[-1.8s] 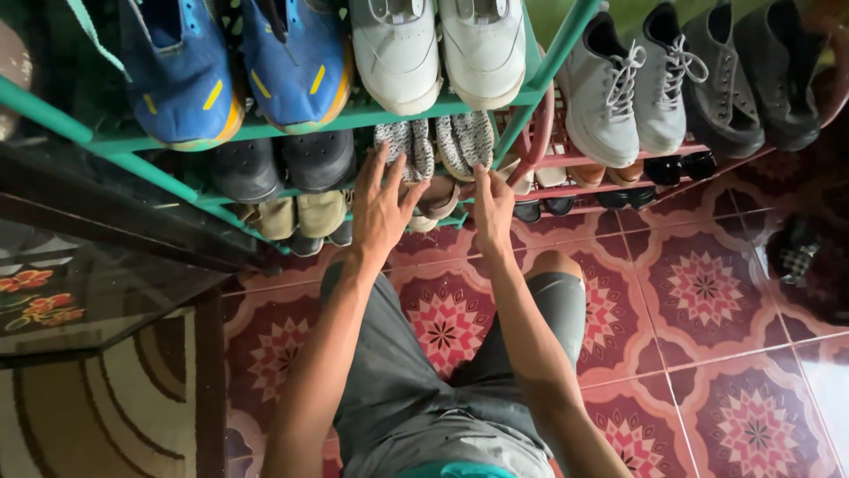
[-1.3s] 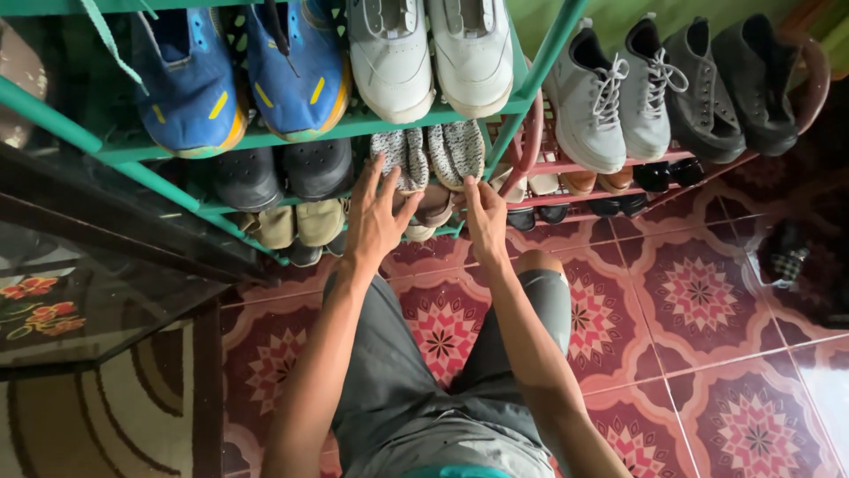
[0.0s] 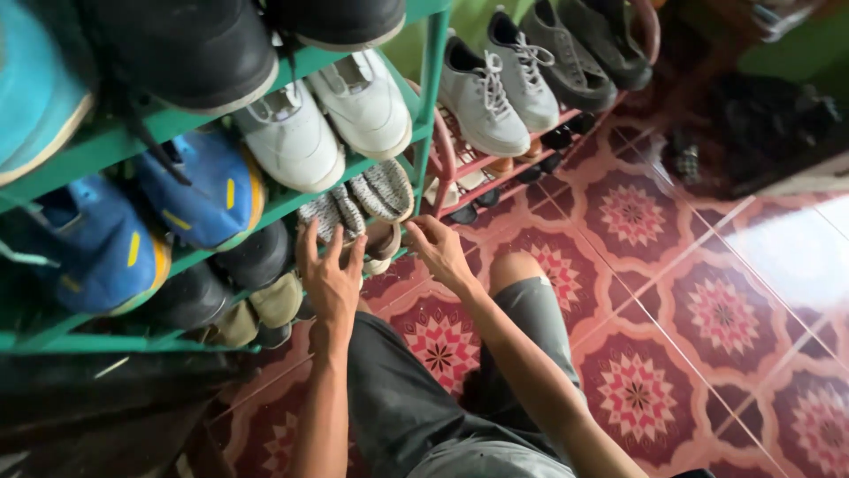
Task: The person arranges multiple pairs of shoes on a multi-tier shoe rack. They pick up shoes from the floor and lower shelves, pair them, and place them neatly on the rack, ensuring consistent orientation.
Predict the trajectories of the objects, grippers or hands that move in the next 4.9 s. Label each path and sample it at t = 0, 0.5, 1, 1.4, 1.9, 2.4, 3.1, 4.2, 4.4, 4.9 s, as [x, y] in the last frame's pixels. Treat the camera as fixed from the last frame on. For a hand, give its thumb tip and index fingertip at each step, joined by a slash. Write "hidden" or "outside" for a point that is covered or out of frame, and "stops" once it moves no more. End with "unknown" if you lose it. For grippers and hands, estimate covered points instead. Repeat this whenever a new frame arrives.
left hand: [364, 237]/[340, 226] [463, 241]/[459, 230] [554, 150]/[530, 111] [556, 127]/[539, 80] [540, 146]/[526, 108] [531, 142]/[514, 107] [528, 140]/[507, 107] stops
right hand: [404, 224]/[404, 225] [479, 220]/[475, 222] [558, 129]/[567, 116] [536, 105]/[564, 60] [538, 117]/[542, 89] [535, 119]/[538, 86] [521, 112]/[524, 80] [534, 119]/[533, 89] stops

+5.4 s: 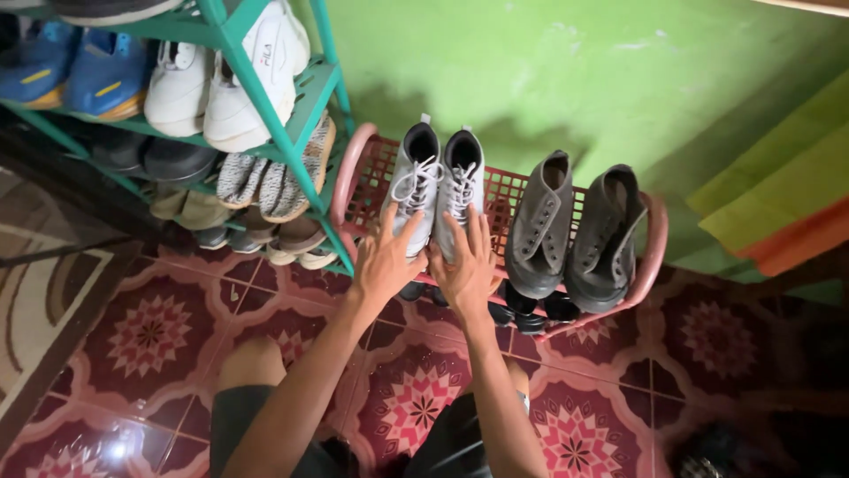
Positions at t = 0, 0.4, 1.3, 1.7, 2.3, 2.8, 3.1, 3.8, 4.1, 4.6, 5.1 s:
left hand: [421, 253]/[420, 217] [421, 247]/[418, 209] [412, 237]/[404, 200] [436, 245]/[431, 214] [529, 301]/[529, 252] [530, 297]/[523, 251] [521, 291]/[520, 248] [525, 293]/[526, 249] [516, 303]/[519, 265] [398, 266]/[395, 244] [387, 248]/[397, 240]
right hand: [434, 247]/[446, 213] [433, 244]/[446, 213] [419, 229]/[436, 202] [518, 257]/[525, 247] [574, 269]/[584, 254] [567, 264]/[584, 253] [568, 266]/[585, 253] [564, 267]/[585, 253] [563, 266]/[583, 252] [549, 312]/[540, 303] [402, 259]/[412, 246]

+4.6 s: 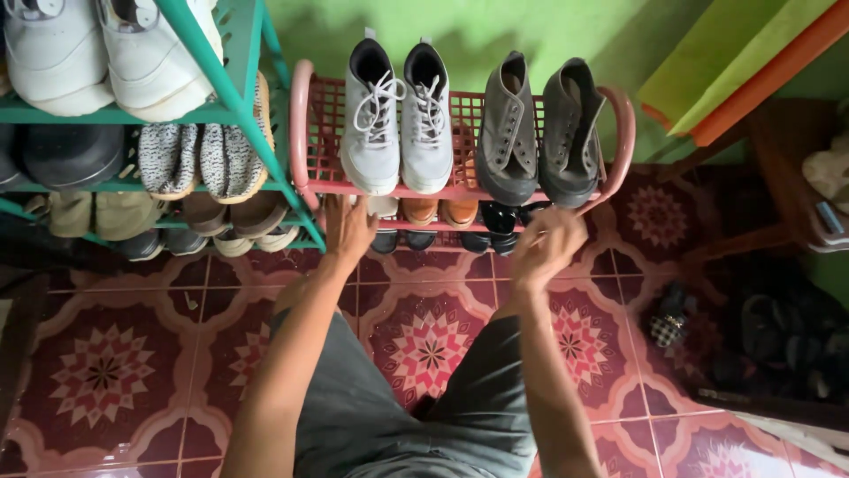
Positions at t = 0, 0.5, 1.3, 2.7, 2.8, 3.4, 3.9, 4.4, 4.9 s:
left hand: [374, 220]/[366, 198] [353, 207]/[360, 195] [355, 216]/[362, 192] [420, 234]/[417, 208] [419, 234]/[417, 208] [422, 235]/[419, 208] [483, 262]/[492, 236] [477, 263]/[486, 229] [423, 238]/[427, 234]
right hand: [545, 220]/[536, 214] [376, 212]/[381, 196] [375, 197]/[389, 188] [443, 225]/[454, 212] [442, 224]/[456, 206] [485, 225]/[507, 202] [494, 230]/[511, 204] [498, 227]/[517, 202] [496, 234]/[512, 204]

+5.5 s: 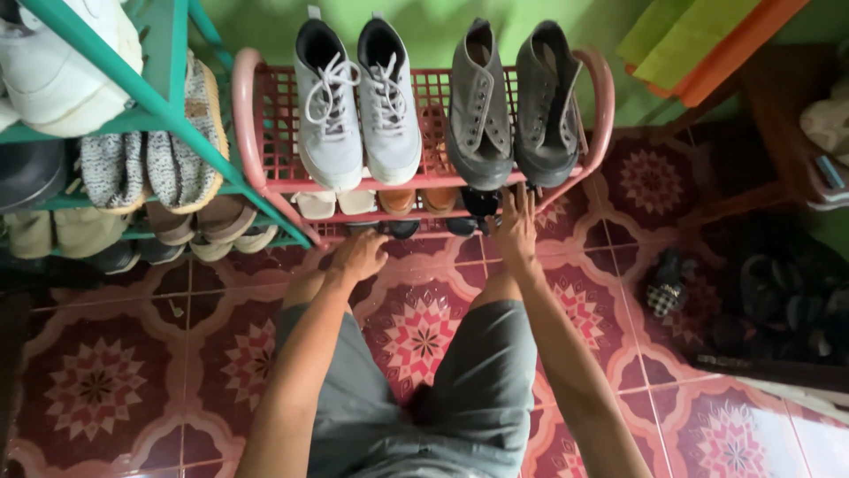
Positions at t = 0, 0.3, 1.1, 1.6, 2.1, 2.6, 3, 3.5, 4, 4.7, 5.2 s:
black slide with white stripes: [403, 228] [403, 228] [401, 231] [407, 227] [413, 222] [421, 218] [404, 220] [410, 218] [406, 220] [409, 220] [414, 219]
left hand: [386, 255]/[387, 241] [387, 247]/[378, 224] [365, 183]/[364, 182] [352, 208]/[351, 219] [352, 218]/[352, 222] [363, 238]/[359, 233] [357, 245]/[350, 210] [370, 241]/[366, 243] [366, 245]/[360, 242] [374, 252]/[363, 238] [367, 233]/[368, 238]
right hand: [484, 220]/[499, 189] [415, 252]/[409, 237] [388, 213]/[402, 222] [406, 238]/[408, 208] [416, 250]/[395, 227] [419, 247]/[404, 222] [393, 259]/[377, 237] [405, 260]/[394, 240] [407, 251]/[395, 228] [407, 254]/[392, 228] [409, 239]/[408, 226]

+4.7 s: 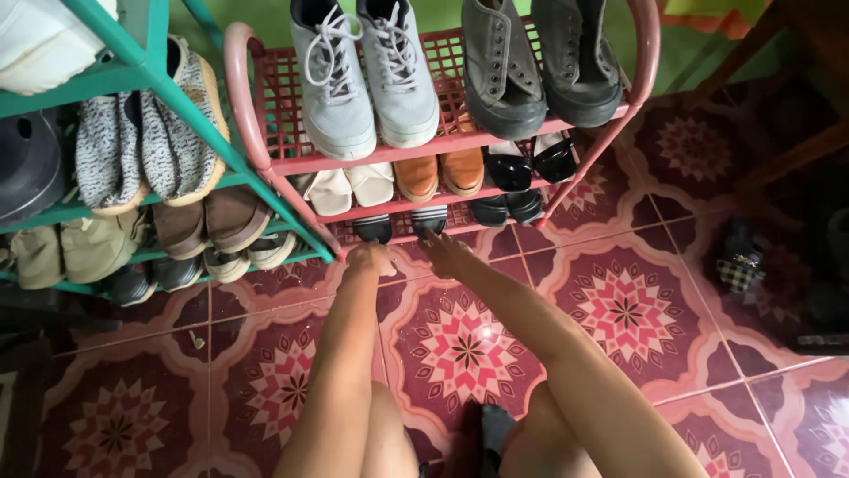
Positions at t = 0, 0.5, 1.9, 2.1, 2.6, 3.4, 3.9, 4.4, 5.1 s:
black slide with white stripes: [428, 220] [436, 212] [423, 224] [415, 227] stops
small black shoe: [490, 210] [490, 210] [490, 210] [490, 210] [509, 208] [468, 224] [466, 227] [464, 225] hidden
small black shoe: [524, 204] [524, 204] [524, 204] [524, 204] [524, 204] [524, 204] [526, 215] [505, 219] [460, 221]
left hand: [394, 259]/[381, 247] [385, 240]/[387, 246] [402, 214]/[381, 220] [409, 229]/[396, 224] [485, 248]/[482, 219] [460, 245]/[450, 209] [459, 247]/[460, 231] [457, 239]/[460, 219] [439, 239]/[437, 234]
right hand: [431, 262]/[411, 234] [431, 242]/[429, 228] [430, 221]/[434, 214] [435, 216]/[444, 215] [515, 226]/[509, 201] [459, 236]/[464, 222] [503, 220]/[510, 199] [492, 236]/[496, 213] [469, 191]/[483, 164]

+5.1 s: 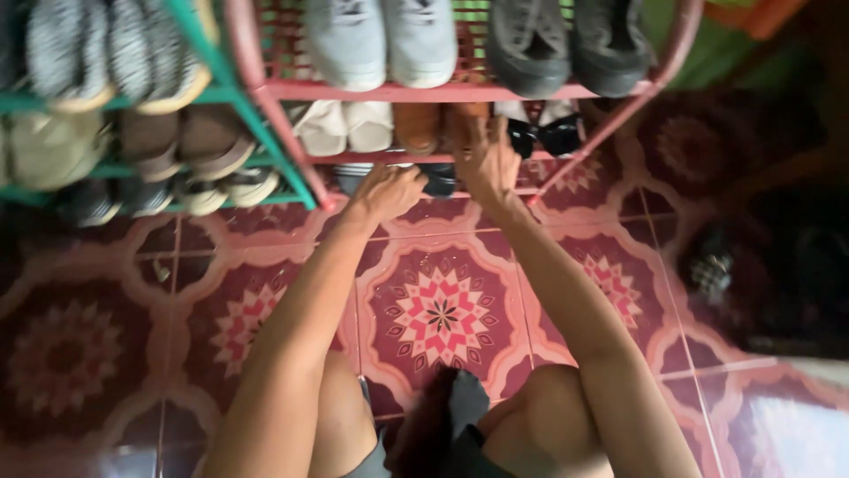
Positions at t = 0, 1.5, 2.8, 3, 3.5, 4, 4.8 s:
brown slip-on loafer: [150, 146] [84, 141] [193, 292] [207, 292] [109, 293] stops
brown slip-on loafer: [216, 142] [157, 140] [262, 268] [269, 269] [280, 283] stops
white cross-strap sandal: [321, 129] [321, 129] [321, 129] [321, 129] [321, 129] [325, 118] [318, 172]
white cross-strap sandal: [370, 126] [370, 126] [370, 126] [370, 126] [370, 126] [374, 119] [358, 170]
left hand: [419, 191]/[418, 186] [125, 135]/[149, 146] [235, 319]/[224, 317] [231, 322]/[216, 313] [268, 228]/[278, 206] [340, 132]/[338, 98] [327, 247]/[343, 206]
right hand: [455, 146]/[473, 121] [159, 145]/[209, 189] [280, 305]/[295, 278] [266, 301]/[284, 273] [310, 208]/[312, 212] [351, 129]/[362, 97] [348, 218]/[353, 184]

